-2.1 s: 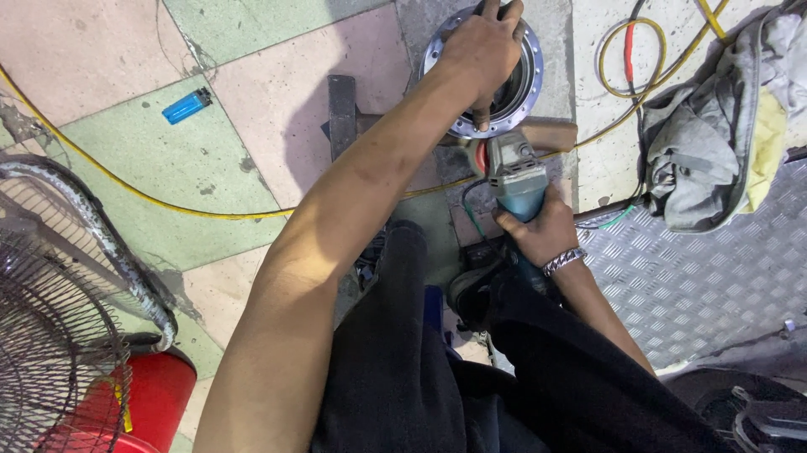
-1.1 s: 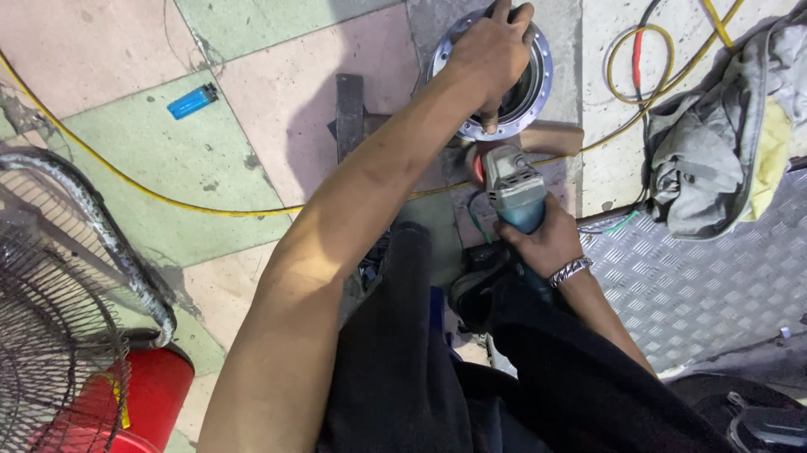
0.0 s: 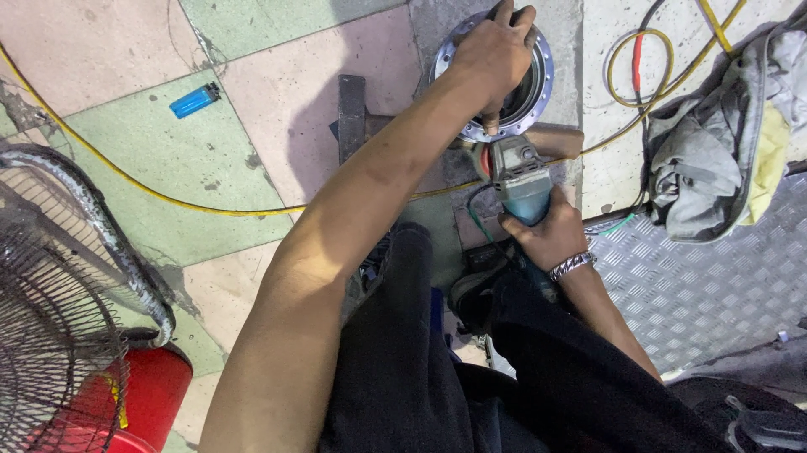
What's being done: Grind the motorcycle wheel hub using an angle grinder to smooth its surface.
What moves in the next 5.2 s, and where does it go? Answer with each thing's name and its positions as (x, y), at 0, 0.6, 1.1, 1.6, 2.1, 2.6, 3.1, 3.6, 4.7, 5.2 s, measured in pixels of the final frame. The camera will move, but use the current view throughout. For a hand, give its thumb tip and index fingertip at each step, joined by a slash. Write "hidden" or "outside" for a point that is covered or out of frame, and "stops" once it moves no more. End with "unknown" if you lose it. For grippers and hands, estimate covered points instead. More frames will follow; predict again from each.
teal angle grinder: (528, 206) (534, 220) (562, 221) (615, 249) (536, 232) (533, 215) (531, 212) (528, 211) (561, 247) (540, 221)
silver motorcycle wheel hub: (494, 76) (494, 76) (496, 73) (502, 78) (495, 76) (495, 80) (495, 75) (493, 75) (476, 110) (499, 79)
left hand: (488, 123)/(503, 66) (490, 133)/(525, 39) (523, 123)/(531, 24) (549, 82)/(537, 41) (548, 109)/(545, 26) (552, 99)/(546, 24) (551, 99)/(546, 23) (550, 100)/(546, 22) (529, 118)/(513, 54) (552, 106)/(550, 33)
right hand: (506, 221)/(540, 191) (513, 238)/(547, 208) (536, 236)/(569, 218) (585, 272)/(612, 230) (511, 236)/(549, 214) (504, 215)/(542, 191) (505, 214)/(543, 188) (501, 214)/(537, 193) (536, 244)/(565, 232) (517, 224)/(547, 201)

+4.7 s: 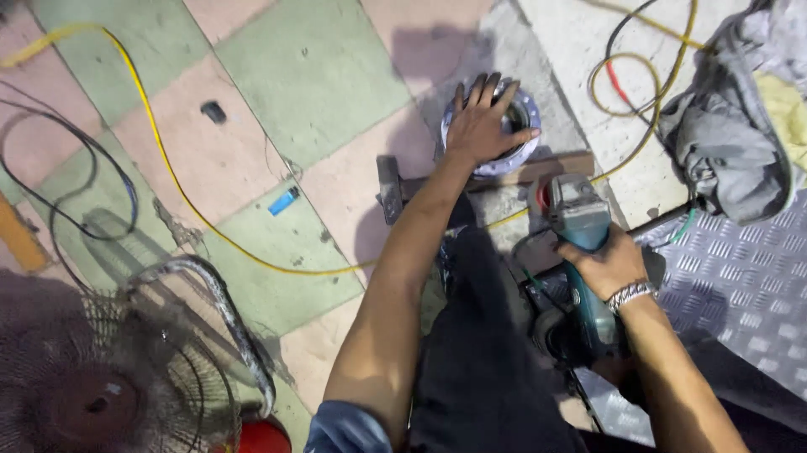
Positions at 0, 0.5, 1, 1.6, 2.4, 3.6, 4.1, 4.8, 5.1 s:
teal angle grinder: (588, 247) (564, 223) (551, 226) (559, 221) (549, 229) (544, 220) stops
silver motorcycle wheel hub: (490, 128) (508, 99) stops
left hand: (540, 130)/(519, 77) (561, 116)/(549, 54) (558, 109)/(550, 55) (558, 112)/(549, 55) (559, 111)/(549, 54) (560, 111)/(549, 54) (559, 109)/(547, 53) (563, 102)/(541, 48) (564, 100)/(540, 46)
right hand: (561, 244)/(590, 232) (540, 227)/(568, 205) (523, 230)/(550, 210) (535, 219)/(560, 200) (528, 229)/(552, 212) (520, 219)/(545, 206) stops

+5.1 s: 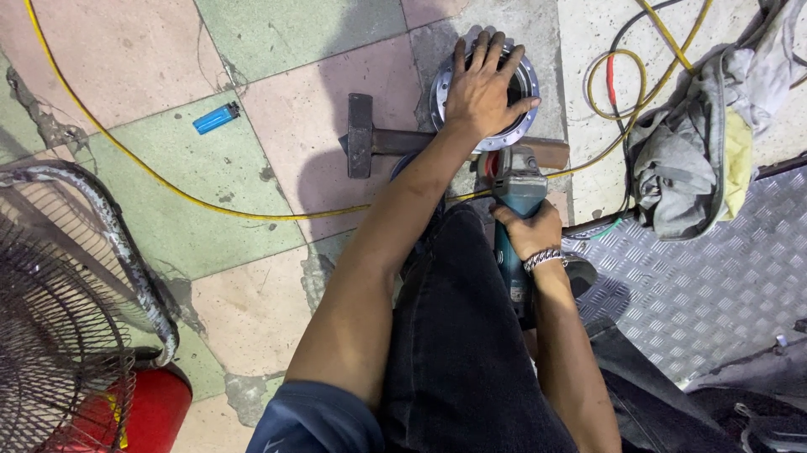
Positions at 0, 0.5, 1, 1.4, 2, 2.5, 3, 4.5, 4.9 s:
teal angle grinder: (520, 214) (521, 213) (522, 213) (522, 213) (524, 216) (538, 206) (544, 205) (554, 213) (551, 233)
silver motorcycle wheel hub: (484, 96) (485, 95) (487, 96) (487, 96) (488, 96) (489, 96) (489, 95) (497, 100) (504, 99)
left hand: (540, 99)/(521, 45) (541, 97)/(520, 44) (542, 96)/(520, 44) (544, 93)/(520, 43) (543, 92)/(518, 41) (544, 92)/(520, 40) (543, 92)/(520, 41) (542, 97)/(541, 61) (559, 114)/(530, 39)
right hand: (496, 209)/(514, 200) (497, 208)/(516, 199) (498, 208)/(516, 201) (498, 206)/(516, 198) (502, 212)/(523, 199) (514, 206)/(539, 189) (521, 201)/(541, 187) (532, 207)/(551, 194) (532, 230)/(549, 221)

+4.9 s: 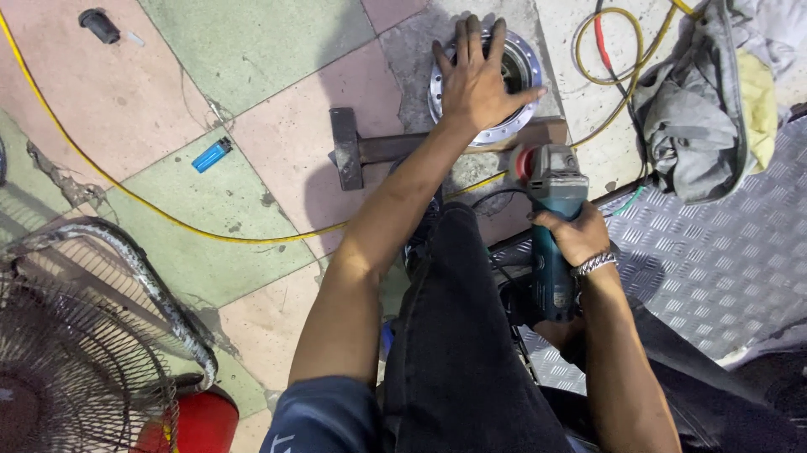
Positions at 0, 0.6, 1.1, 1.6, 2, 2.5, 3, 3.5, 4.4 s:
teal angle grinder: (556, 216) (534, 207) (531, 200) (530, 199) (528, 199) (538, 215) (521, 202) (523, 209) (522, 202)
silver motorcycle wheel hub: (485, 86) (472, 86) stops
left hand: (545, 91)/(502, 19) (522, 107)/(509, 30) (524, 95)/(510, 29) (526, 95)/(510, 29) (525, 92)/(508, 28) stops
right hand: (535, 216)/(554, 203) (510, 210)/(535, 187) (505, 200)/(530, 179) (505, 199)/(531, 181) (502, 199)/(527, 186) (514, 218)/(536, 200) (496, 203)/(517, 184) (501, 212)/(522, 193) (498, 204)/(519, 187)

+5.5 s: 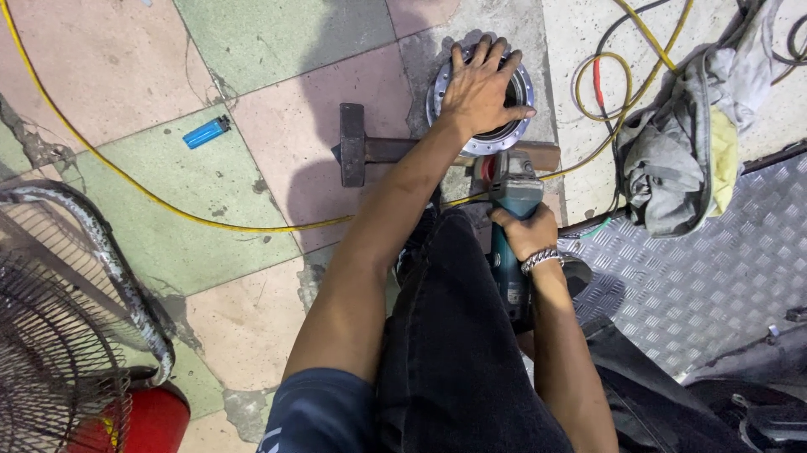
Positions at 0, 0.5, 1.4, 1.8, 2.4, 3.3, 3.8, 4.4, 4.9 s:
teal angle grinder: (516, 216) (507, 220) (524, 211) (536, 201) (538, 230) (536, 229) (534, 221) (520, 217) (538, 193)
left hand: (534, 112)/(517, 53) (535, 113)/(517, 52) (535, 113)/(516, 52) (532, 103)/(516, 52) (504, 158)/(504, 56) (473, 163)/(507, 60) (464, 145)/(506, 46) (459, 150)/(508, 51) (451, 153)/(506, 59)
right hand: (492, 214)/(510, 202) (485, 215)/(503, 205) (501, 203)/(519, 193) (516, 195)/(534, 184) (516, 227)/(536, 214) (514, 227)/(536, 213) (511, 224)/(531, 204) (496, 219)/(519, 197) (512, 186)/(536, 172)

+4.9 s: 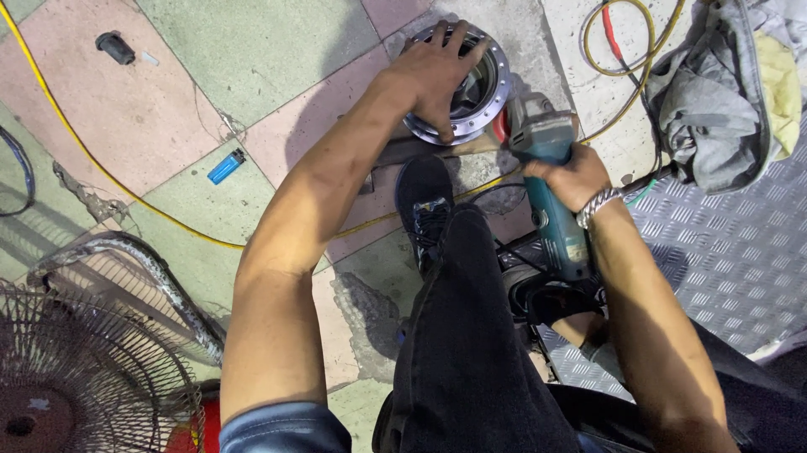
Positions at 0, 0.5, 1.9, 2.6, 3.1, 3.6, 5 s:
teal angle grinder: (552, 170) (568, 176) (544, 199) (567, 188) (562, 194) (572, 175) (546, 197)
silver motorcycle wheel hub: (454, 82) (451, 82) (488, 78) (488, 76) (489, 78) (484, 81) (478, 79)
left hand: (448, 146)/(491, 36) (438, 150)/(502, 51) (488, 136)/(524, 28) (486, 132)/(524, 28) (487, 134)/(524, 29) (480, 135)/(529, 34) (468, 149)/(523, 42)
right hand: (521, 168)/(549, 147) (540, 174)/(561, 160) (520, 204)/(543, 184) (539, 193)/(562, 173) (538, 198)/(562, 177) (548, 177)/(574, 157) (521, 199)/(545, 177)

